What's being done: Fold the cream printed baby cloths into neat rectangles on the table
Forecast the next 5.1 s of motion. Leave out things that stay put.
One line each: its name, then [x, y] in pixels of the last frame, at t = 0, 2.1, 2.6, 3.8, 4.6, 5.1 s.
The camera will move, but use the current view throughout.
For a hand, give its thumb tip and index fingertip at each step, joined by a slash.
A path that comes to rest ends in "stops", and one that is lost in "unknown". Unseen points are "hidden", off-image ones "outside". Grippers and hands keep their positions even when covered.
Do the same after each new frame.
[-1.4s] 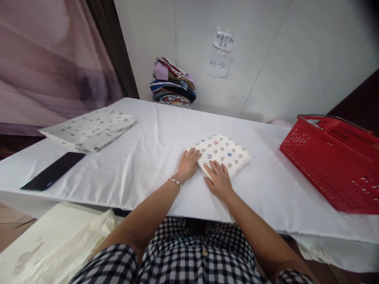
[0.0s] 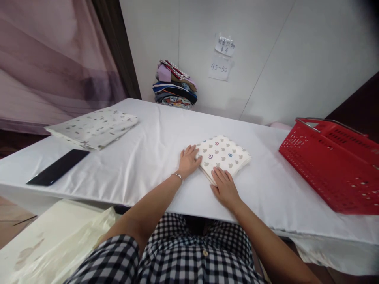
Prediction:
folded cream cloth with bear print: [221, 156] [213, 155] stops
left hand: [201, 158]/[200, 150] [197, 151]/[192, 141] [197, 160]/[190, 150] [215, 172]/[216, 169] [216, 173]/[215, 173] [217, 170]/[215, 173]
right hand: [213, 184]/[211, 172] [229, 169]/[230, 164] [237, 165]/[241, 160] [233, 174]/[230, 170] [234, 174]/[232, 175] [232, 175]/[230, 172]

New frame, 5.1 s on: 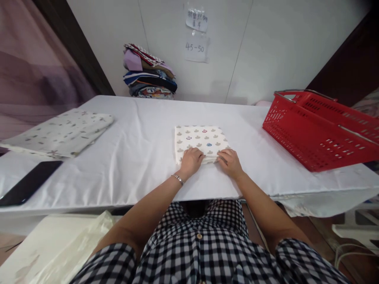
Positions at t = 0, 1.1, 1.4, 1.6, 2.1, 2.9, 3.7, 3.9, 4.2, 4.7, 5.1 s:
left hand: [203, 155]/[202, 159] [204, 158]/[203, 159] [200, 161]/[202, 158] [195, 161]/[197, 158] [192, 160]/[192, 158] [187, 161]/[188, 159] [184, 160]/[185, 161] [185, 161]/[185, 161] [191, 162]/[192, 158] [200, 162]/[203, 156] [199, 162]/[203, 156]

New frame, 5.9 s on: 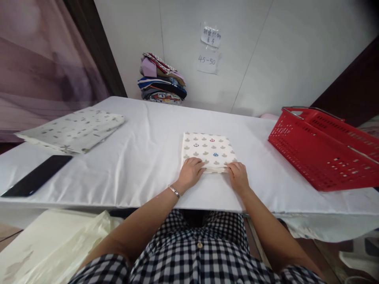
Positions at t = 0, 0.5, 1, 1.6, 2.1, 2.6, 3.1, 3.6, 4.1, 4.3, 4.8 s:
left hand: [204, 169]/[206, 165] [204, 168]/[204, 167] [205, 170]/[204, 167] [201, 164]/[201, 166] [199, 162]/[197, 164] [192, 158]/[191, 153] [191, 153]/[181, 146] [182, 143]/[180, 138] [187, 149]/[183, 141] [201, 160]/[201, 151] [202, 163]/[204, 160]
right hand: [229, 168]/[226, 167] [229, 168]/[227, 168] [229, 168]/[226, 167] [228, 169]/[226, 168] [228, 169]/[228, 173] [229, 168]/[228, 173] [233, 162]/[238, 155] [222, 156]/[227, 148] [222, 157]/[225, 149] [209, 163]/[209, 154] [207, 165]/[205, 161]

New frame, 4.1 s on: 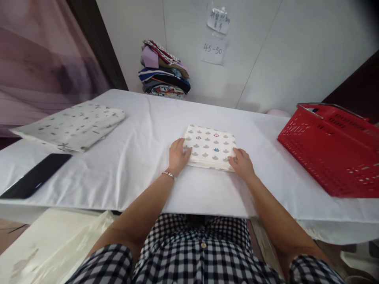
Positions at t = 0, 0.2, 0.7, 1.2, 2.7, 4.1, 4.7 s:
left hand: [191, 149]/[187, 139] [206, 161]/[207, 151] [208, 164]/[209, 160] [208, 163]/[206, 163] [207, 162]/[202, 162] [209, 165]/[206, 163] [205, 164]/[202, 161]
right hand: [229, 157]/[232, 148] [215, 164]/[214, 154] [213, 166]/[211, 161] [214, 166]/[210, 162] [213, 166]/[211, 165] [227, 170]/[226, 167] [216, 168]/[212, 164]

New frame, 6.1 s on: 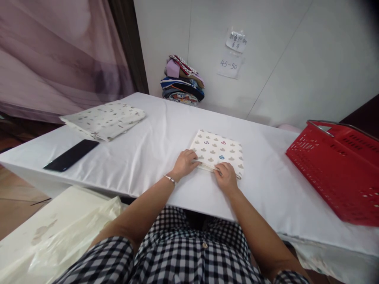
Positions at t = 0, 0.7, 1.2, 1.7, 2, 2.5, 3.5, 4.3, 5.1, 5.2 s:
left hand: [200, 162]/[197, 160] [201, 163]/[199, 160] [202, 163]/[199, 160] [208, 170]/[211, 165] [209, 168]/[208, 167] [208, 167]/[207, 167] [208, 167]/[205, 166] [207, 168]/[207, 165] [205, 165]/[202, 164] [204, 164]/[200, 164]
right hand: [216, 170]/[215, 168] [217, 170]/[214, 168] [217, 170]/[215, 168] [215, 171]/[212, 167] [215, 170]/[213, 169] [215, 170]/[213, 169] [215, 170]/[213, 169] [215, 170]/[213, 169] [235, 177]/[235, 177] [235, 177]/[236, 178]

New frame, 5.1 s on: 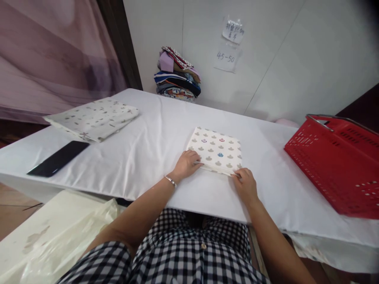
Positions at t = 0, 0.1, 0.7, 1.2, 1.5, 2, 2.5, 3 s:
left hand: [202, 164]/[200, 163] [202, 163]/[198, 163] [191, 151]/[187, 143] [191, 158]/[185, 150] [200, 166]/[201, 160] [206, 171]/[207, 167] [204, 171]/[202, 169] [191, 149]/[187, 146]
right hand: [234, 175]/[234, 175] [234, 175]/[234, 175] [237, 168]/[239, 163] [239, 172]/[240, 165] [226, 175]/[224, 171] [218, 174]/[215, 170] [217, 174]/[215, 172] [238, 165]/[238, 162]

